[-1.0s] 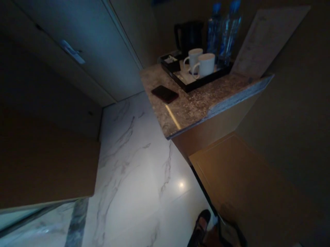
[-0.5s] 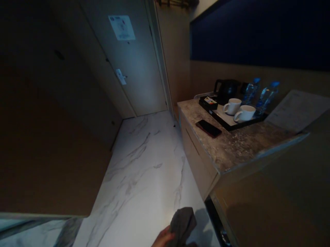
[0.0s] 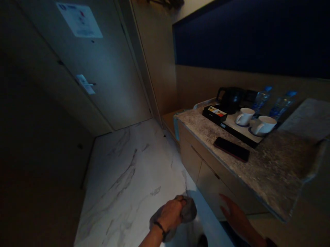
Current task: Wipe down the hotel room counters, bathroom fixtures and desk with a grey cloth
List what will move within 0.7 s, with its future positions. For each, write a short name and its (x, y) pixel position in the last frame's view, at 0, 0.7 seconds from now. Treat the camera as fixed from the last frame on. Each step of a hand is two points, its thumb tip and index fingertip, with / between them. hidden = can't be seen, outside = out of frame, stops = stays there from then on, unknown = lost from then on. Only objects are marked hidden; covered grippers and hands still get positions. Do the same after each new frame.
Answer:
grey cloth: (178, 213) (181, 162)
left hand: (179, 215)/(186, 207) (189, 165)/(193, 166)
right hand: (222, 206)/(219, 196) (200, 182)/(207, 174)

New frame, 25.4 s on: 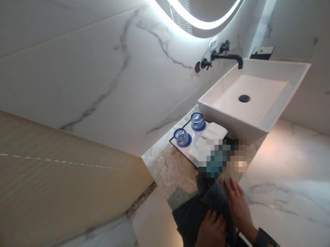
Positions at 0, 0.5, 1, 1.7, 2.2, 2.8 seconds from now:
grey cloth: (200, 213) (231, 179) (188, 209) (168, 175) (181, 196) (170, 165)
blue-tinted drinking glass: (181, 137) (181, 137) (181, 137) (181, 137) (182, 135) (217, 73)
left hand: (227, 233)/(230, 220) (252, 183)/(255, 181) (204, 225)/(208, 213) (181, 182)/(176, 172) (195, 198)/(188, 187) (192, 129)/(189, 124)
right hand: (230, 196)/(225, 183) (248, 174)/(244, 163) (218, 215)/(214, 202) (189, 141)/(179, 129) (184, 135)/(180, 131) (226, 66)/(215, 81)

